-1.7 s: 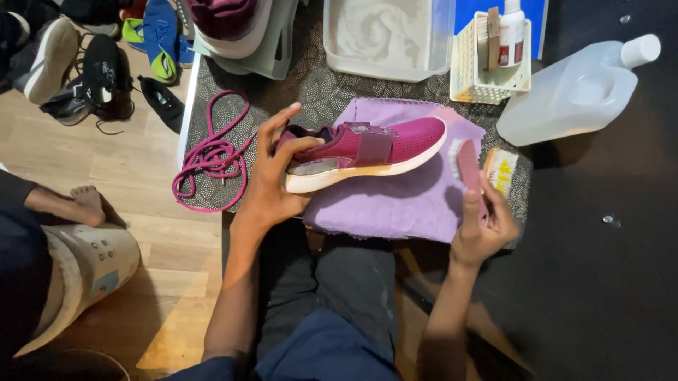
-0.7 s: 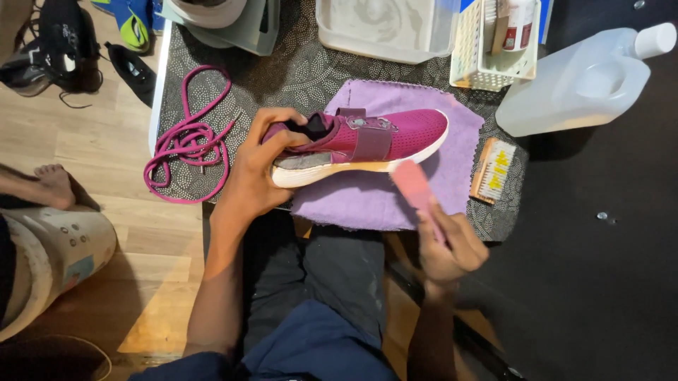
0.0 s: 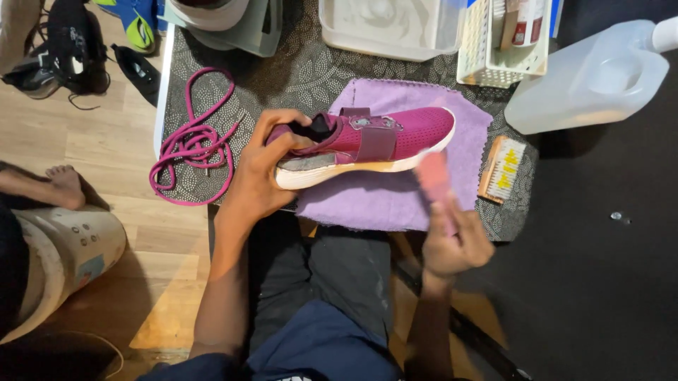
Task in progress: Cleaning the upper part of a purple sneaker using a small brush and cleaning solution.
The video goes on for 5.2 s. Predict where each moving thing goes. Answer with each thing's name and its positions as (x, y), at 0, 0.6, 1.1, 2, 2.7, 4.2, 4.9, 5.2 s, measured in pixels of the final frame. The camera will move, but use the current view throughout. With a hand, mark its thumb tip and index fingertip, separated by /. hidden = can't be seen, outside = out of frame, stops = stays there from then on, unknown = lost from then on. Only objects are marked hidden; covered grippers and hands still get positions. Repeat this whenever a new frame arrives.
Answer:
pink long-handled brush: (438, 190) (418, 194) (450, 176) (469, 167) (465, 170) (433, 188) (459, 178) (452, 179)
right hand: (439, 201)/(449, 196) (419, 203)/(430, 201) (442, 192)/(452, 188) (465, 174)/(474, 171) (461, 176)/(470, 174) (434, 193)/(444, 194) (453, 188)/(462, 187) (454, 185)/(462, 186)

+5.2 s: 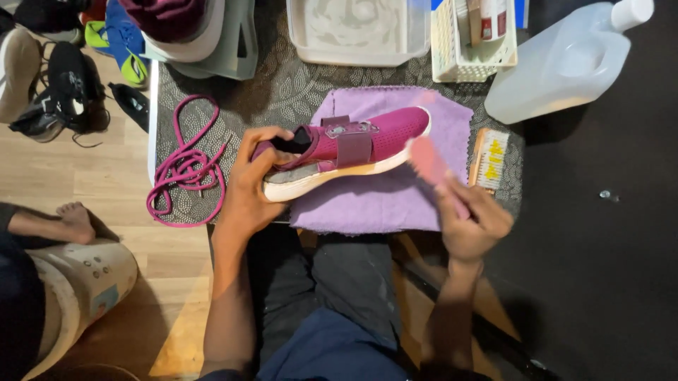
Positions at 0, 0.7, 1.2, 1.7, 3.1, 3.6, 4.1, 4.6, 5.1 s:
pink long-handled brush: (438, 176) (451, 176) (443, 179) (435, 175) (405, 196) (435, 182) (398, 198) (425, 184) (421, 181)
right hand: (440, 181)/(448, 181) (448, 183)/(458, 183) (441, 189)/(453, 186) (434, 184)/(443, 180) (402, 204)/(415, 208) (433, 191)/(442, 190) (395, 206)/(406, 202) (423, 192)/(436, 192) (419, 186)/(429, 183)

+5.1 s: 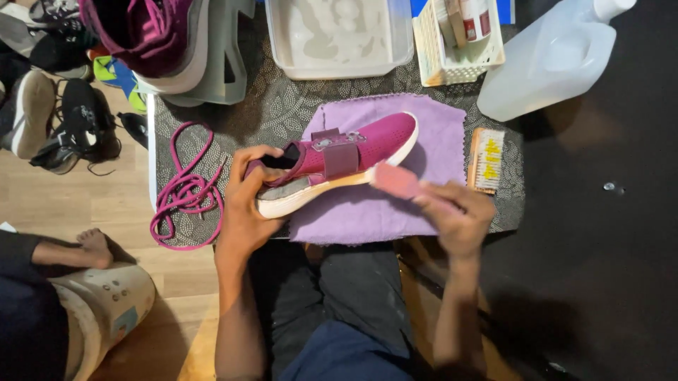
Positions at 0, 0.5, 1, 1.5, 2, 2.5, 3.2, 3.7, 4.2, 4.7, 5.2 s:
pink long-handled brush: (414, 188) (429, 159) (444, 160) (446, 162) (436, 149) (421, 172) (447, 152) (458, 149) (468, 150) (463, 152) (458, 154)
right hand: (413, 193)/(423, 189) (453, 155)/(467, 129) (470, 149)/(470, 143) (480, 142)/(470, 146) (460, 128)/(457, 132) (447, 150)/(442, 149) (482, 139)/(472, 132) (489, 141)/(486, 132) (498, 142)/(490, 139) (487, 141)/(489, 132) (480, 138)/(480, 132)

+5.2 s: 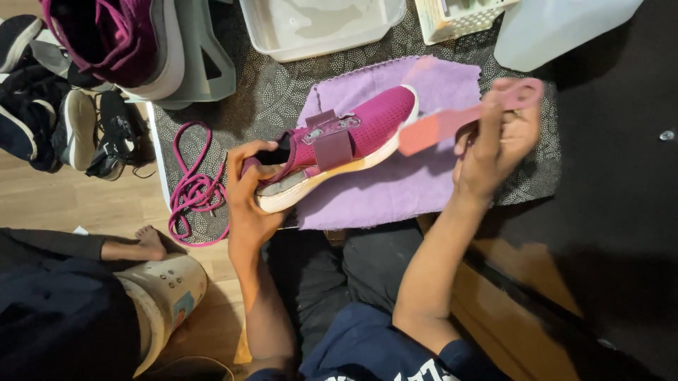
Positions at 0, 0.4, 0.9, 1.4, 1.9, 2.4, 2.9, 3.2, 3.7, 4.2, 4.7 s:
purple sneaker with white sole and strap: (333, 149) (333, 150) (333, 150) (331, 149) (335, 151) (333, 151) (329, 144) (321, 130) (312, 122) stops
pink long-handled brush: (466, 116) (435, 131) (468, 109) (438, 127) (470, 113) (476, 117) (437, 123) (376, 136) (383, 147) (343, 170) (360, 162)
left hand: (298, 180)/(281, 171) (296, 180)/(279, 174) (298, 182)/(281, 173) (297, 181)/(280, 175) (298, 180)/(281, 175) (299, 181)/(280, 174) (300, 185)/(277, 168) (309, 178)/(268, 156) (299, 183)/(241, 141) (305, 195)/(269, 138) (304, 196)/(277, 155)
right hand: (491, 94)/(492, 87) (449, 100)/(451, 95) (497, 91)/(496, 80) (459, 98)/(461, 101) (493, 89)/(489, 85) (508, 92)/(498, 86) (455, 103)/(460, 93) (392, 113)/(396, 110) (390, 137)/(420, 150) (365, 169)/(344, 148) (355, 171)/(359, 158)

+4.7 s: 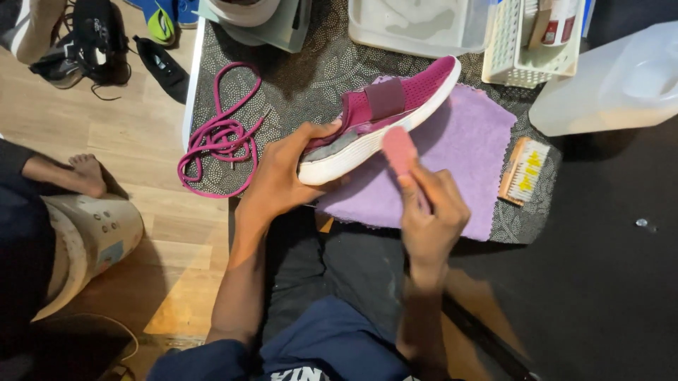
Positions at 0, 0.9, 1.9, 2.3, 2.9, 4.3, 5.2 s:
pink long-handled brush: (407, 168) (415, 164) (418, 159) (377, 184) (413, 164) (385, 174) (342, 203)
right hand: (399, 175)/(406, 164) (410, 167)/(415, 156) (412, 160)/(418, 154) (373, 192)/(383, 169) (404, 169)/(422, 147) (375, 181)/(387, 159) (338, 209)/(346, 184)

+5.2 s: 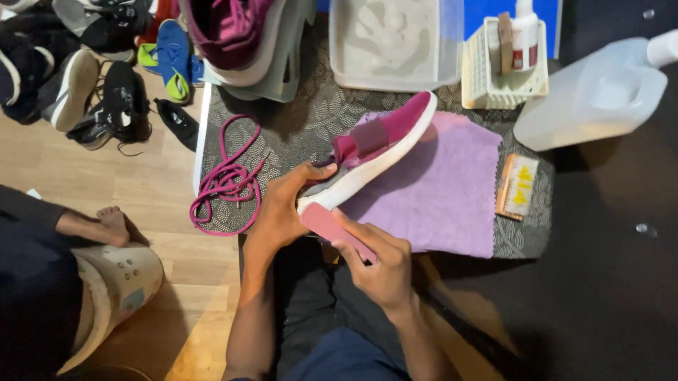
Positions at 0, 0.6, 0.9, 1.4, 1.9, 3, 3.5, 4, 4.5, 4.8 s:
pink long-handled brush: (338, 232) (342, 230) (378, 203) (379, 203) (389, 180) (366, 197) (392, 177) (369, 189) (374, 190) (376, 189)
right hand: (335, 239)/(340, 214) (331, 238)/(337, 215) (368, 207)/(373, 188) (374, 211)/(379, 188) (386, 189)/(383, 166) (354, 214)/(358, 181) (376, 188)/(381, 163) (356, 201)/(360, 178) (361, 204)/(362, 180) (363, 201)/(365, 176)

